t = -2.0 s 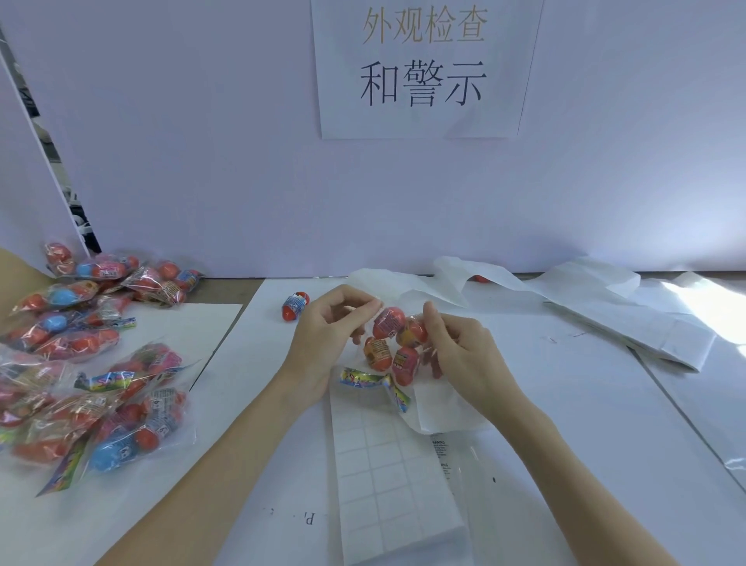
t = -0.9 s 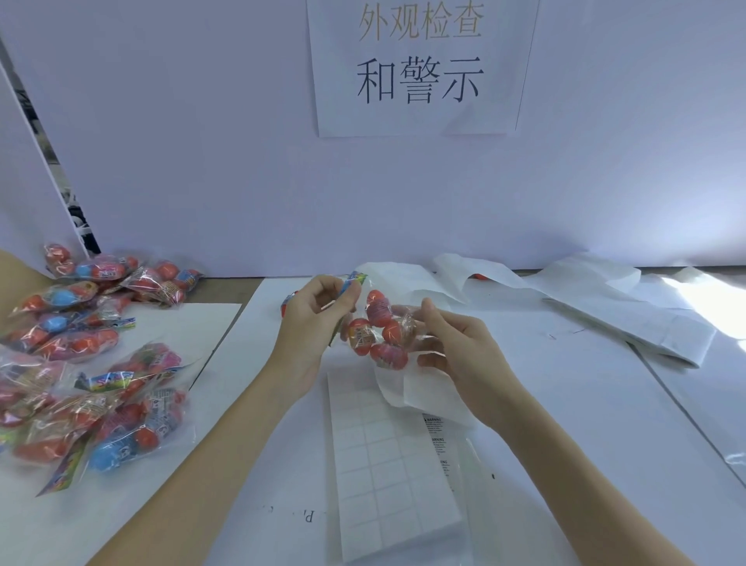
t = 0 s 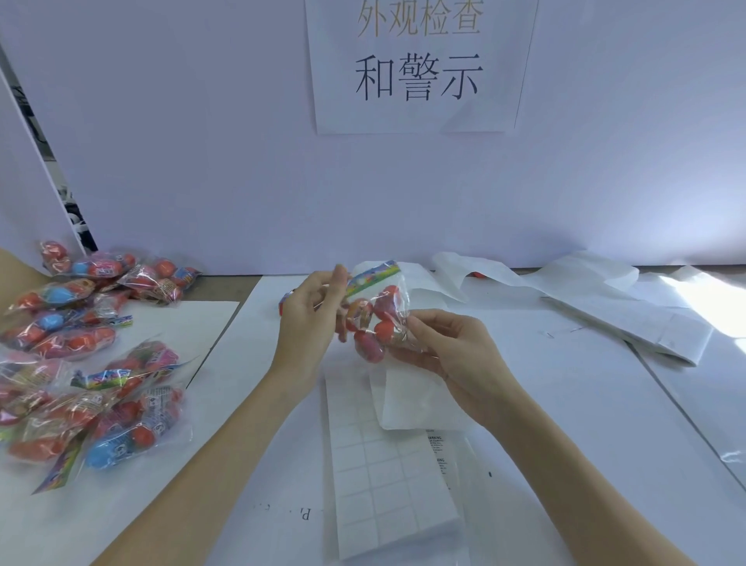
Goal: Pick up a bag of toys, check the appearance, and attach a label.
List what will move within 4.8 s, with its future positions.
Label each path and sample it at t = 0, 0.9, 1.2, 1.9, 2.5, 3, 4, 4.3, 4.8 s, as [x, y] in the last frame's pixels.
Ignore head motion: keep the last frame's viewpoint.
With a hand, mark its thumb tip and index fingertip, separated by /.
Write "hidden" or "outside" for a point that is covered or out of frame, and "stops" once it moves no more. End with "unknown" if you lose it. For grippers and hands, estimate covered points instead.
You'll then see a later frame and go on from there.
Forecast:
clear bag of red toy eggs: [377, 315] [392, 351] [398, 334] [379, 363] [380, 347] [398, 288] [365, 325] [370, 335] [403, 336]
left hand: [344, 264]/[354, 283] [395, 305]/[393, 310] [369, 290]/[379, 306] [373, 295]/[365, 303] [372, 301]/[379, 304] [368, 288]/[382, 282] [351, 287]/[346, 286] [360, 280]/[358, 279] [386, 321]/[386, 318]
right hand: [409, 321]/[396, 327] [401, 307]/[393, 314] [428, 313]/[419, 310] [389, 325]/[383, 329] [415, 308]/[423, 340] [433, 284]/[423, 283] [404, 323]/[399, 324] [385, 328]/[382, 328] [416, 298]/[405, 310]

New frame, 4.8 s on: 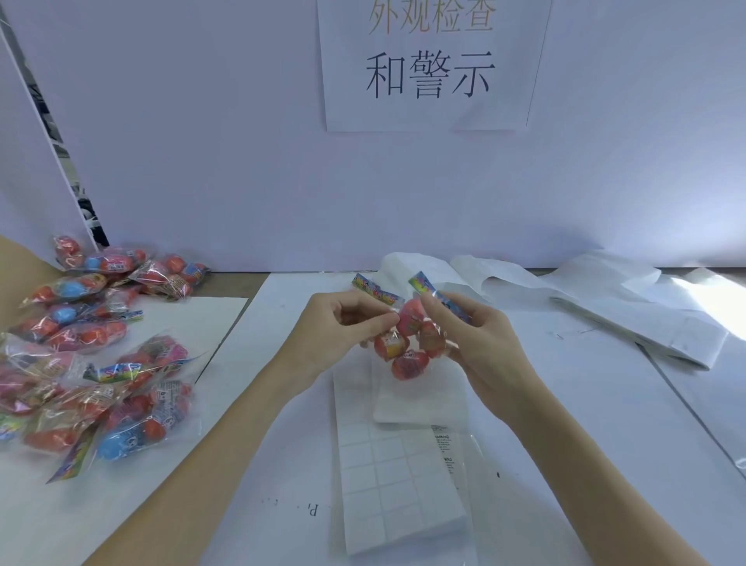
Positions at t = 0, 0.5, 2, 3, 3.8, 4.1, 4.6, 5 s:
clear bag of red toy eggs: [411, 335] [396, 306] [402, 287] [397, 294] [383, 289] [388, 293] stops
long white strip of label stickers: [420, 394] [420, 394] [414, 338] [409, 343] [408, 375] stops
left hand: [395, 319]/[394, 317] [367, 294]/[369, 303] [405, 315]/[413, 317] [376, 319]/[393, 332] [378, 307]/[389, 294] [386, 318]/[399, 297] [388, 317]/[402, 300] [397, 319]/[401, 301]
right hand: [425, 296]/[413, 308] [414, 312]/[418, 302] [418, 325]/[421, 328] [411, 328]/[395, 314] [440, 309]/[435, 295] [417, 319]/[426, 290] stops

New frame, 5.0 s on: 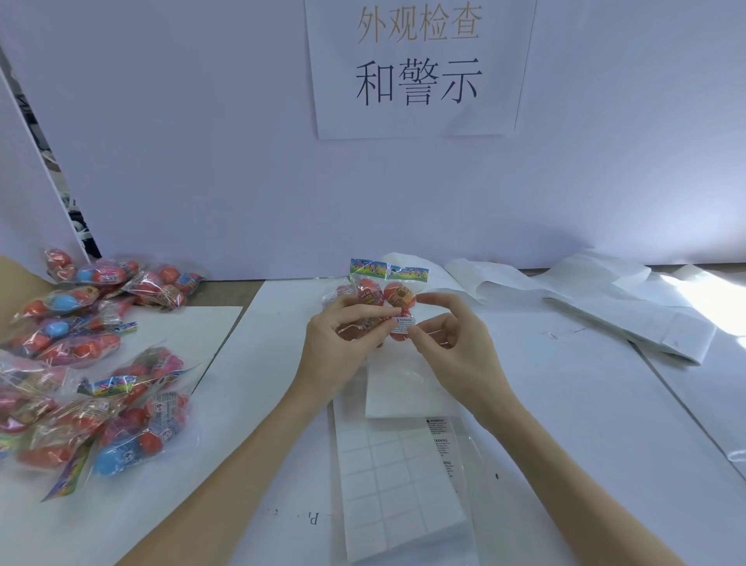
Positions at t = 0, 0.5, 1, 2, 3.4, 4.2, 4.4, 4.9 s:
clear bag of red toy eggs: [387, 296] [391, 285] [381, 292] [409, 318] hidden hidden hidden hidden
clear bag of red toy eggs: [340, 295] [340, 295] [340, 295] [340, 295] [348, 306] [390, 346] [398, 343] [398, 317]
left hand: [392, 323]/[396, 305] [400, 310]/[369, 313] [398, 316]/[374, 281] [388, 321]/[396, 311] [347, 324]/[353, 296] [374, 299]/[371, 328] [373, 305]/[380, 323] [356, 298]/[353, 313]
right hand: [412, 327]/[419, 299] [410, 310]/[404, 325] [422, 296]/[400, 323] [408, 302]/[428, 280] [513, 264]/[482, 240] [416, 314]/[405, 329] [427, 310]/[429, 324] [420, 313]/[421, 315]

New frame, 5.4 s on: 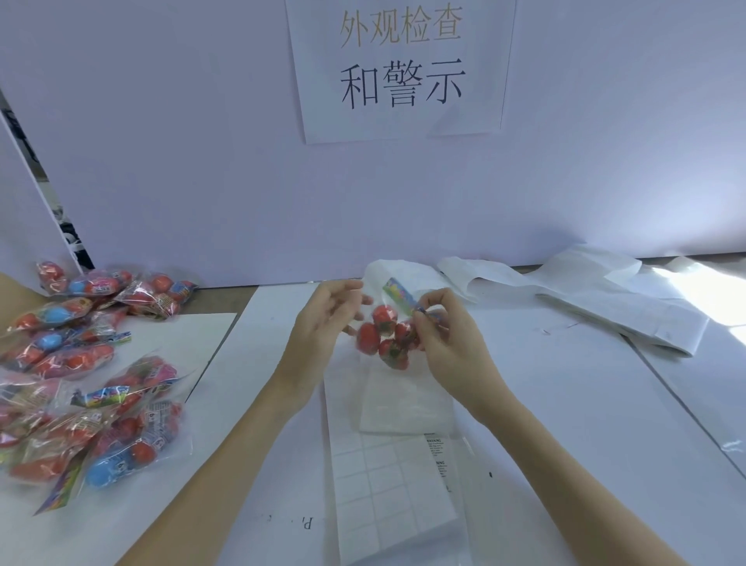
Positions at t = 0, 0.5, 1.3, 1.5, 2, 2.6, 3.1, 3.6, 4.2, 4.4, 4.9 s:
clear bag of red toy eggs: [392, 331] [379, 320] [369, 327] [363, 318] [392, 310] [334, 297] [350, 307] [359, 309] stops
long white strip of label stickers: [406, 399] [406, 399] [406, 399] [406, 399] [406, 399] [398, 361] [402, 352] [397, 354] [397, 360] stops
left hand: [357, 296]/[366, 294] [353, 304]/[343, 327] [340, 292]/[342, 308] [330, 288]/[334, 305] [358, 294]/[353, 308] [338, 294]/[324, 251] [377, 332]/[375, 332] [377, 316]/[386, 341] [366, 340]/[380, 349] stops
right hand: [417, 315]/[418, 315] [415, 304]/[403, 325] [403, 311]/[395, 318] [382, 335]/[393, 313] [394, 325]/[403, 321] [391, 363]/[400, 355] [398, 340]/[397, 330] [396, 342]/[390, 333] [395, 343]/[381, 333] [395, 346]/[381, 333] [383, 358]/[380, 353]

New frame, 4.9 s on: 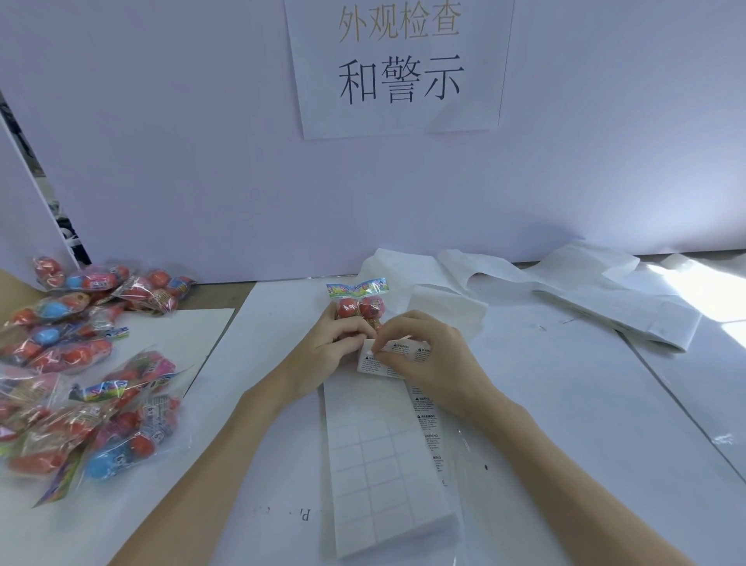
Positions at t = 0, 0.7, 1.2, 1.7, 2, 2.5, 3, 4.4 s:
clear bag of red toy eggs: [358, 307] [353, 312] [360, 316] [352, 306] [375, 303] hidden hidden hidden
clear bag of red, pink and orange toy eggs: [131, 378] [131, 378] [131, 378] [131, 378] [131, 378] [131, 378] [133, 374] [379, 319]
long white strip of label stickers: [390, 356] [393, 378] stops
left hand: [360, 337]/[377, 345] [358, 330]/[367, 289] [371, 330]/[380, 297] [365, 317]/[367, 283] [381, 317]/[382, 275] unknown
right hand: [380, 353]/[377, 348] [402, 327]/[390, 297] [385, 337]/[393, 297] [388, 316]/[395, 305] [384, 315]/[401, 331] unknown

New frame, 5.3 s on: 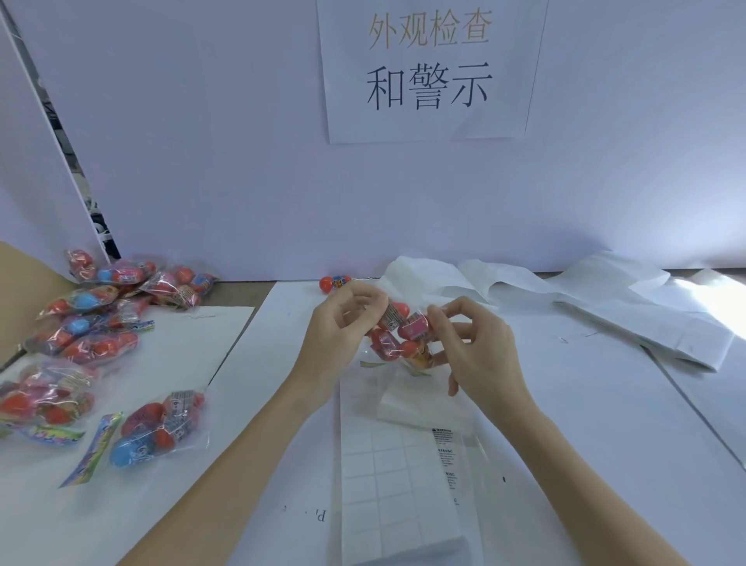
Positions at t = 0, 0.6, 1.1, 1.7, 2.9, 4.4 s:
clear bag of red, pink and orange toy eggs: [402, 335] [397, 345] [387, 351] [374, 376] [397, 369] [393, 306]
left hand: [383, 297]/[387, 299] [366, 281]/[377, 283] [372, 300]/[371, 294] [327, 272]/[325, 280] [391, 327]/[389, 333] [350, 272]/[367, 295]
right hand: [431, 307]/[435, 330] [412, 325]/[419, 336] [417, 318]/[431, 358] [385, 350]/[389, 365] [414, 322]/[407, 330] [429, 323]/[424, 327]

